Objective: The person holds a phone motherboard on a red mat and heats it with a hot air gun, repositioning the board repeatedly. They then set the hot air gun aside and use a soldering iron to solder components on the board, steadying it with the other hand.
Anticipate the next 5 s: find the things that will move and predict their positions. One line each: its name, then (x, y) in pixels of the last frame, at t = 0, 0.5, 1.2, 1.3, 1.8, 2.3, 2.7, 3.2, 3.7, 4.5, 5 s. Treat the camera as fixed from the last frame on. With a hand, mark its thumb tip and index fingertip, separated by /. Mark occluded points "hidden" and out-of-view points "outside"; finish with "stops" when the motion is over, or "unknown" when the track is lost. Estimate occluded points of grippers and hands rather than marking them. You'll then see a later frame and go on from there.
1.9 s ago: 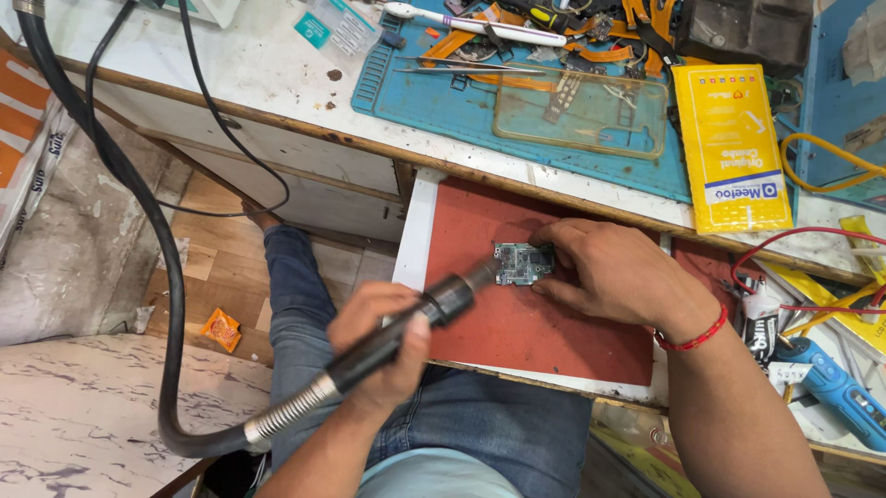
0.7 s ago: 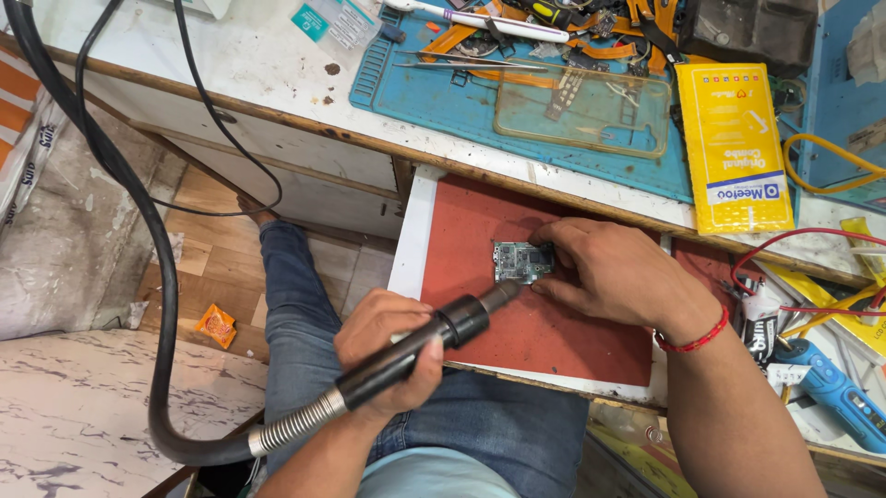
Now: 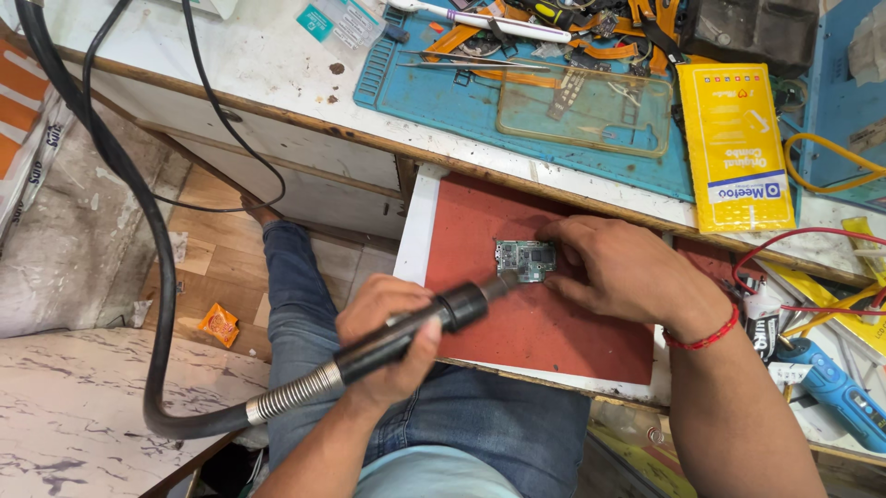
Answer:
black hot air gun handpiece: (400, 339) (411, 337) (408, 332) (420, 345) (417, 340) (406, 303) (371, 295) (378, 304) (391, 319) (391, 310) (402, 326)
small green phone motherboard: (525, 259) (525, 260) (517, 268) (517, 267) (521, 268) (525, 279) stops
left hand: (434, 319)/(419, 303) (450, 327)/(434, 308) (449, 324)/(434, 305) (453, 328)/(438, 309) (453, 326)/(438, 301) (441, 293)/(448, 277) (401, 272)/(407, 273) (415, 286)/(421, 270) (425, 299)/(428, 285) (423, 289)/(424, 275) (437, 303)/(434, 280)
right hand: (554, 285)/(538, 235) (557, 278)/(552, 240) (554, 279)/(544, 243) (553, 278)/(544, 241) (555, 283)/(549, 248) (549, 305)/(551, 255) (547, 305)/(553, 262) (558, 301)/(556, 261) (556, 298)/(565, 259) stops

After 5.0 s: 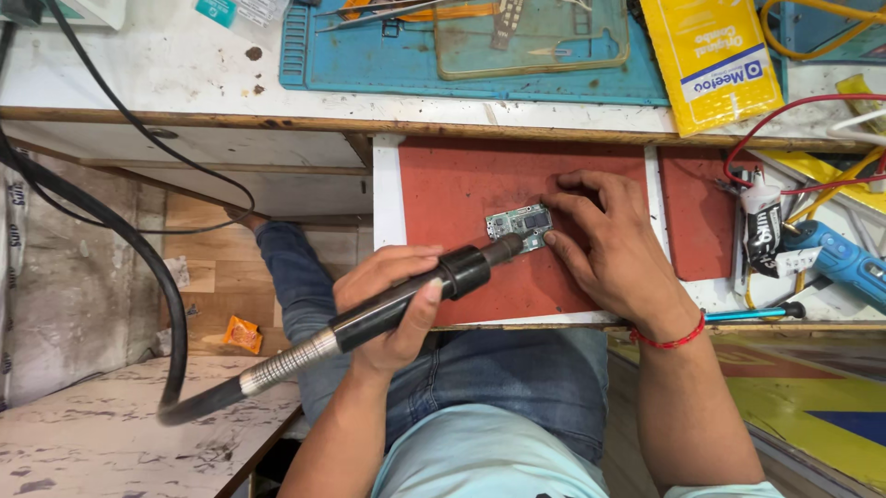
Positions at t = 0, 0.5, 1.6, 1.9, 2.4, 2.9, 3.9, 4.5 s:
small green phone motherboard: (519, 228) (519, 227) (519, 230) (519, 232) (518, 229) (516, 229) (526, 218) (535, 213)
left hand: (428, 274)/(420, 251) (435, 278)/(426, 257) (455, 292)/(439, 267) (446, 287)/(433, 265) (438, 276)/(424, 258) (451, 282)/(433, 257) (424, 277)/(413, 261) (433, 278)/(420, 262)

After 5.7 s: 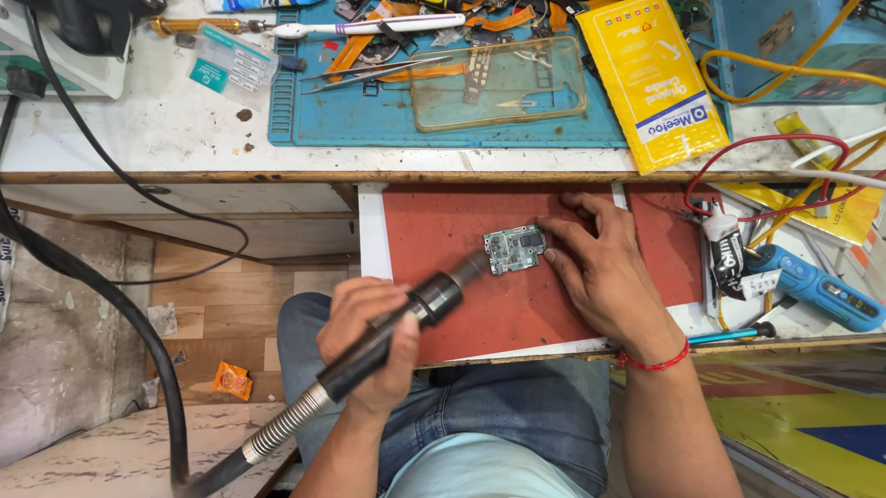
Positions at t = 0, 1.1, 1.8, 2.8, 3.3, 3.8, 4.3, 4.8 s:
black hot air gun handpiece: (381, 344) (377, 346) (398, 350) (377, 336) (377, 343) (383, 340) (392, 334) (402, 332)
left hand: (416, 317)/(404, 301) (410, 317)/(401, 305) (425, 319)/(413, 309) (414, 311)/(402, 299) (415, 312)/(408, 299) (417, 313)/(410, 299) (428, 311)/(413, 294) (445, 313)/(426, 292)

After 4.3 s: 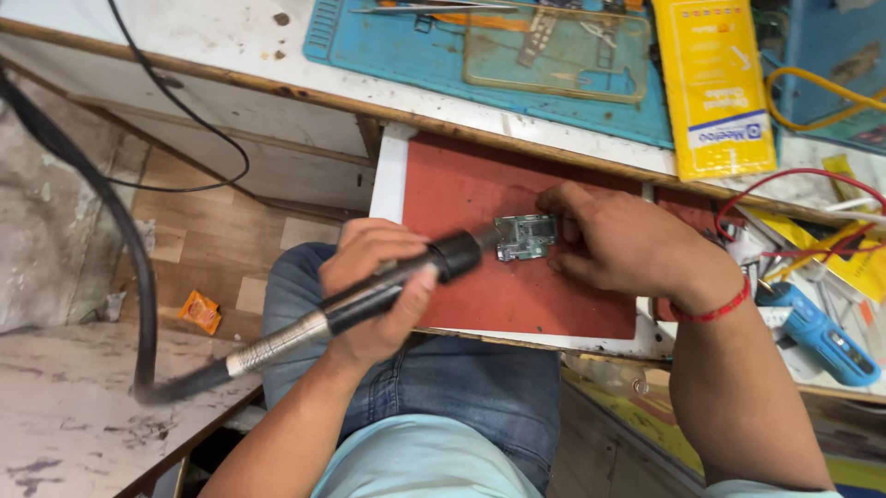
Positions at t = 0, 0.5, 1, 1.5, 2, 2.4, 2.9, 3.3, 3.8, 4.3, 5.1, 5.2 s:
black hot air gun handpiece: (390, 289) (402, 290) (405, 286) (401, 284) (403, 277) (407, 287) (411, 295) (399, 287) (402, 310) (409, 297) (412, 299) (400, 281)
left hand: (433, 274)/(421, 253) (449, 280)/(435, 254) (456, 281)/(439, 253) (453, 282)/(436, 253) (455, 281)/(439, 249) (452, 276)/(434, 246) (452, 278)/(434, 248) (447, 281)/(431, 256) (442, 288)/(431, 266) (451, 281)/(435, 252) stops
right hand: (562, 263)/(543, 207) (563, 257)/(556, 215) (557, 256)/(556, 217) (560, 252)/(555, 216) (557, 250)/(553, 217) stops

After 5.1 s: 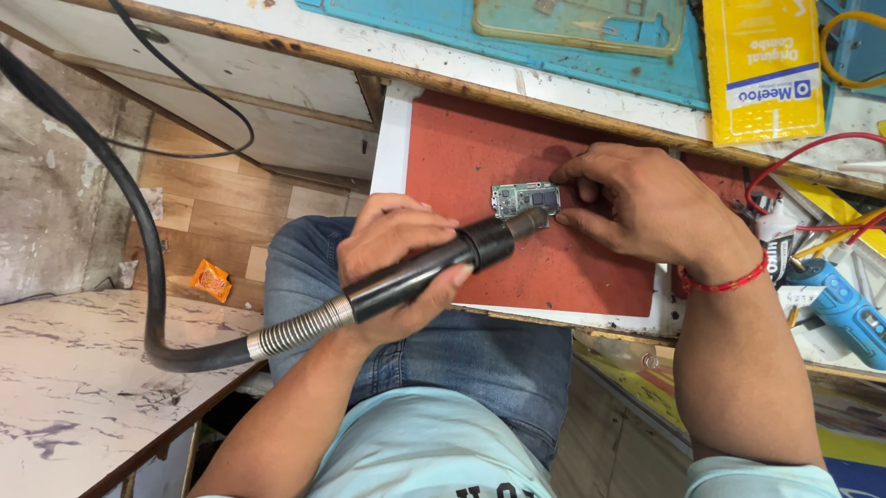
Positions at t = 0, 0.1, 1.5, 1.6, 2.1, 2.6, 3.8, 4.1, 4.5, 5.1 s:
black hot air gun handpiece: (417, 277) (404, 258) (373, 272) (378, 266) (383, 284) (372, 287) (374, 276) (373, 269) (391, 289) (388, 280)
left hand: (459, 256)/(439, 226) (455, 252)/(436, 223) (415, 243)/(404, 226) (421, 249)/(410, 232) (423, 259)/(412, 241) (413, 257)/(402, 241) (422, 265)/(409, 246) (417, 248)/(402, 233) (429, 265)/(414, 240) (432, 256)/(413, 231)
right hand: (571, 220)/(561, 183) (570, 220)/(562, 184) (569, 213)/(564, 178) (568, 212)/(564, 178) (567, 211)/(561, 178) (567, 212)/(561, 176) (569, 211)/(561, 175) (570, 212)/(562, 174) (569, 212)/(562, 174) (554, 216)/(541, 174)

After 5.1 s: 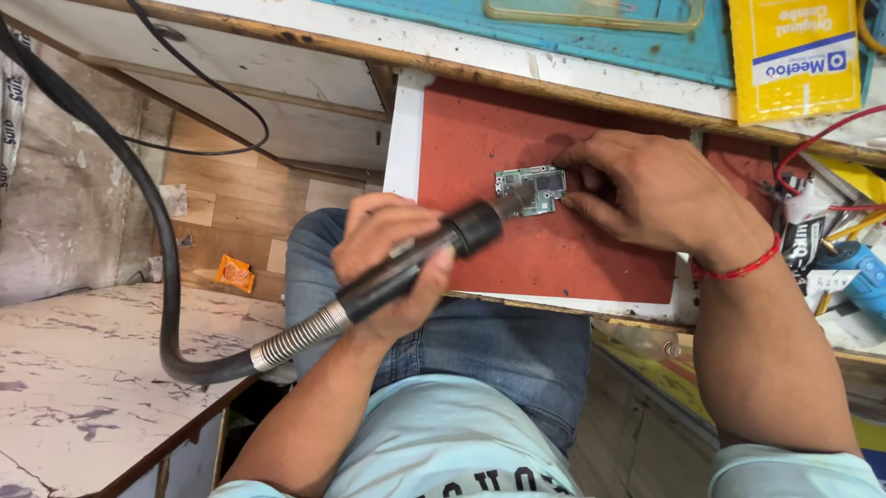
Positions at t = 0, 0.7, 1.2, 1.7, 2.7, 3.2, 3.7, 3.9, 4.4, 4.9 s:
black hot air gun handpiece: (408, 270) (412, 271) (418, 272) (417, 277) (392, 263) (405, 278) (382, 286) (375, 276) (359, 260) (367, 249)
left hand: (451, 245)/(432, 221) (455, 244)/(434, 222) (459, 247)/(438, 221) (457, 251)/(437, 225) (429, 233)/(418, 217) (443, 255)/(428, 236) (417, 257)/(402, 241) (410, 253)/(396, 234) (405, 243)/(393, 223) (412, 229)/(401, 217)
right hand: (574, 203)/(560, 160) (572, 203)/(557, 160) (574, 203)/(558, 160) (576, 203)/(562, 161) (547, 224)/(540, 160) (552, 222)/(561, 166) (553, 221)/(569, 160) (563, 212)/(572, 157) (566, 203)/(572, 155) (575, 198)/(580, 150)

